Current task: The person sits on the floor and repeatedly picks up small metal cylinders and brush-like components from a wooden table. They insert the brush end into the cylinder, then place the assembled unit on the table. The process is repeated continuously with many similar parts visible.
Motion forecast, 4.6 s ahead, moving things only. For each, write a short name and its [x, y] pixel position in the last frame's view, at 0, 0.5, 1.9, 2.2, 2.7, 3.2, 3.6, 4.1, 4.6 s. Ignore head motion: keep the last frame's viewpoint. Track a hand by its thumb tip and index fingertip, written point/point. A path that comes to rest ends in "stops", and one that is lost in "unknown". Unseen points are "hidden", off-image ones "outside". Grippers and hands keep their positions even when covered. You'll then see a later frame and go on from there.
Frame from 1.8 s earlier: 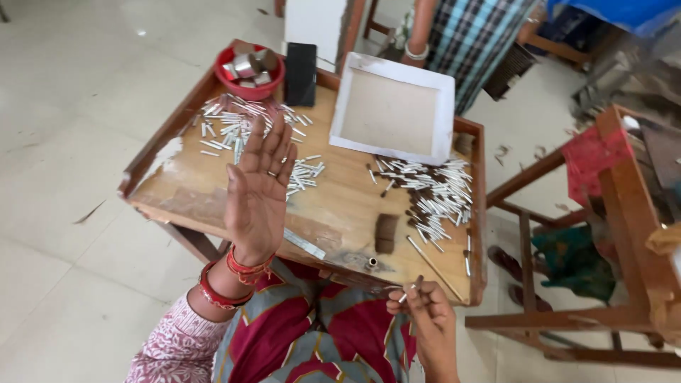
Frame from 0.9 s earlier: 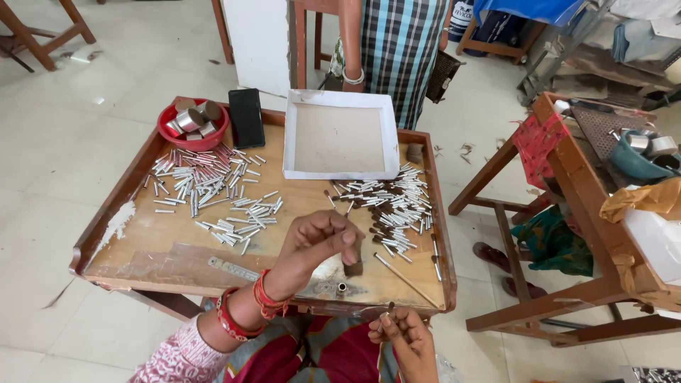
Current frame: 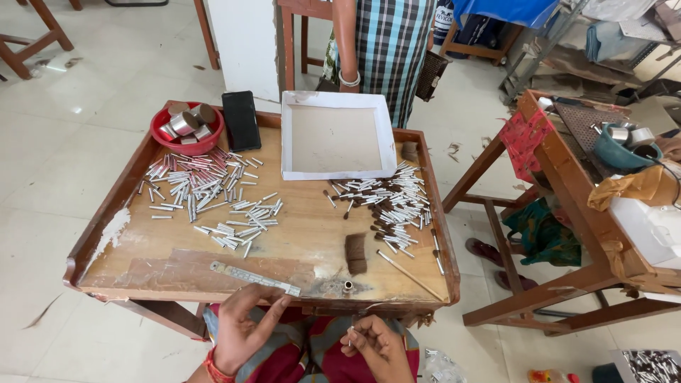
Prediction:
silver ferrule with brown bristles: [350, 339] [310, 331] [328, 332] [312, 319] [297, 308] [291, 312] [304, 305] [326, 333] [314, 351]
left hand: [283, 300]/[279, 292] [271, 321]/[261, 292] [277, 321]/[268, 294] [276, 316]/[267, 288] [272, 317]/[267, 291] [271, 320]/[266, 295] [282, 313]/[278, 290] [270, 310]/[265, 289] [268, 309]/[260, 290]
right hand: [355, 331]/[355, 332] [315, 336]/[318, 335] [334, 341]/[334, 330] [319, 327]/[318, 315] [306, 314]/[303, 304] [301, 318]/[296, 308] [313, 315]/[312, 304] [335, 341]/[331, 333] [324, 356]/[318, 352]

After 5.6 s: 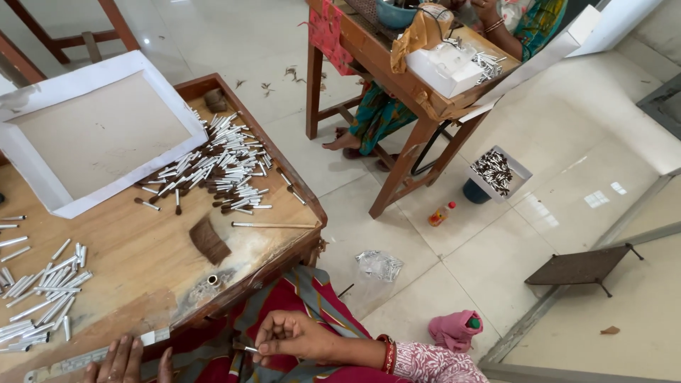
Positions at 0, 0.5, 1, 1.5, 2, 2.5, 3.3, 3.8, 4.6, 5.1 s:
silver ferrule with brown bristles: [250, 349] [265, 353] [276, 338] [249, 337] [235, 327] [235, 338] [238, 334] [226, 333] [213, 348] [222, 353]
left hand: [163, 356]/[135, 344] [250, 355]/[248, 339] [270, 337]/[271, 335] [249, 335]/[250, 337] [242, 328]/[245, 330] [243, 337]/[242, 338] [249, 332]/[240, 328] [240, 329]/[233, 328] [218, 361]/[213, 351] [227, 367]/[222, 356]
right hand: [266, 345]/[264, 341] [279, 350]/[278, 342] [296, 339]/[294, 327] [441, 242]/[519, 245] [455, 237]/[490, 230] [420, 238]/[491, 220] [336, 292]/[336, 280] [279, 356]/[279, 350] [242, 336]/[235, 332] [226, 346]/[218, 342]

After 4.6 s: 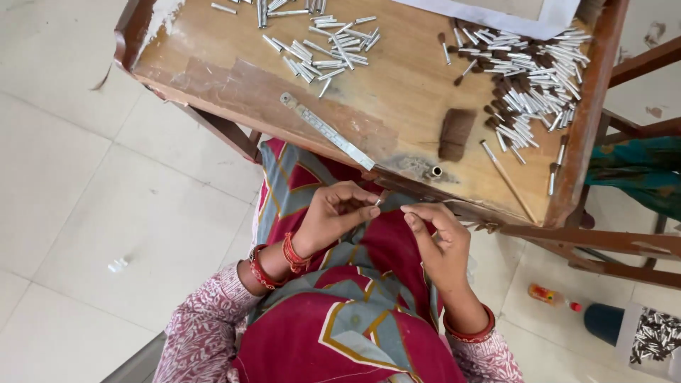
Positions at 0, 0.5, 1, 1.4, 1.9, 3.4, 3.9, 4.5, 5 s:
silver ferrule with brown bristles: [379, 201] [381, 211] [383, 215] [374, 199] [378, 182] hidden hidden hidden hidden
left hand: [373, 212]/[376, 202] [375, 223]/[378, 212] [379, 225]/[382, 215] [369, 208]/[373, 199] [350, 184]/[350, 159] [448, 148]/[467, 106] [450, 163]/[462, 138] [445, 170]/[474, 122] [445, 166]/[472, 125]
right hand: [409, 218]/[406, 210] [389, 210]/[386, 201] [389, 209]/[388, 205] [378, 216]/[383, 200] [387, 196]/[386, 182] [490, 188]/[481, 171] [474, 191]/[456, 175] [457, 189]/[455, 179] [459, 190]/[455, 178]

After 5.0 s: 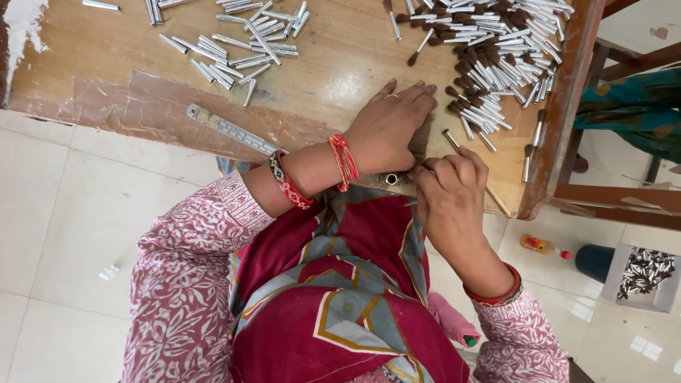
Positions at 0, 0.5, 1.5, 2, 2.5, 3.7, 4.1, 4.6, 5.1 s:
small tuft of brown bristles: [411, 176] [409, 182] [396, 214] [393, 219] [413, 201] [398, 186] hidden hidden hidden
left hand: [407, 154]/[431, 104] [413, 149]/[435, 97] [385, 221]/[388, 212] [389, 223]/[393, 223] [377, 196]/[377, 185] [384, 197]/[387, 157] [382, 201]/[382, 151] [359, 184]/[360, 147] [259, 95]/[259, 85]
right hand: [421, 183]/[415, 172] [417, 189]/[418, 180] [400, 225]/[399, 216] [390, 232]/[395, 214] [423, 200]/[424, 198] [398, 202]/[405, 174] [394, 207]/[400, 176] [390, 191]/[393, 176] [385, 183]/[389, 171]

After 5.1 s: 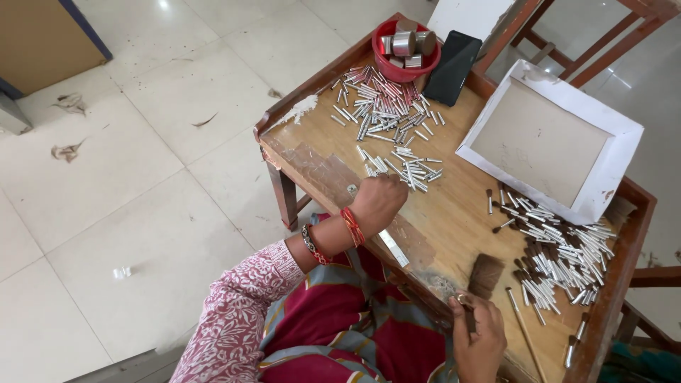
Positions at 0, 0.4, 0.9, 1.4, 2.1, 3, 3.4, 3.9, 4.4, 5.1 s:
small tuft of brown bristles: hidden hidden hidden hidden hidden hidden hidden [469, 299] [479, 297] [459, 318]
left hand: [390, 200]/[394, 195] [407, 205]/[411, 197] [437, 270]/[432, 256] [458, 321]/[458, 291] [460, 318]/[454, 292] [463, 317]/[457, 292] [462, 304]/[463, 287] [457, 305]/[462, 291] [463, 309]/[463, 287] [451, 320]/[454, 327]
right hand: [454, 302]/[461, 295] [456, 302]/[461, 295] [459, 303]/[467, 297] [463, 313]/[469, 298] [466, 316]/[471, 299] [466, 316]/[469, 298] [468, 314]/[473, 297] [466, 306]/[472, 293] [482, 305]/[483, 299] [466, 328]/[468, 318]

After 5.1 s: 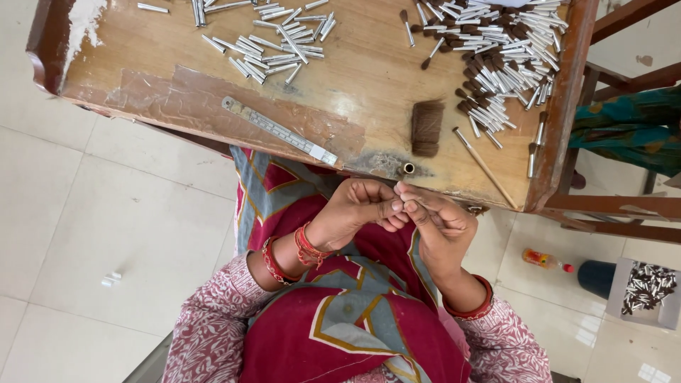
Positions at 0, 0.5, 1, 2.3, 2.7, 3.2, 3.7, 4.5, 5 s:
small tuft of brown bristles: [401, 198] [403, 205] [390, 212] [394, 201] [399, 206] [400, 211] hidden hidden hidden
silver metal ferrule tube: hidden hidden hidden [386, 197] [393, 204] [396, 209] [388, 213] stops
left hand: [394, 204]/[400, 207] [387, 203]/[387, 206] [388, 217]/[391, 217] [374, 188]/[380, 175] [381, 194]/[383, 192] [384, 199]/[384, 197] [375, 200]/[377, 197] stops
right hand: [411, 205]/[410, 193] [403, 233]/[405, 212] [397, 223]/[393, 207] [409, 203]/[408, 192] [411, 209]/[410, 201] [407, 210]/[409, 200] [397, 214]/[399, 207] [398, 217]/[396, 199] [400, 220]/[394, 197]

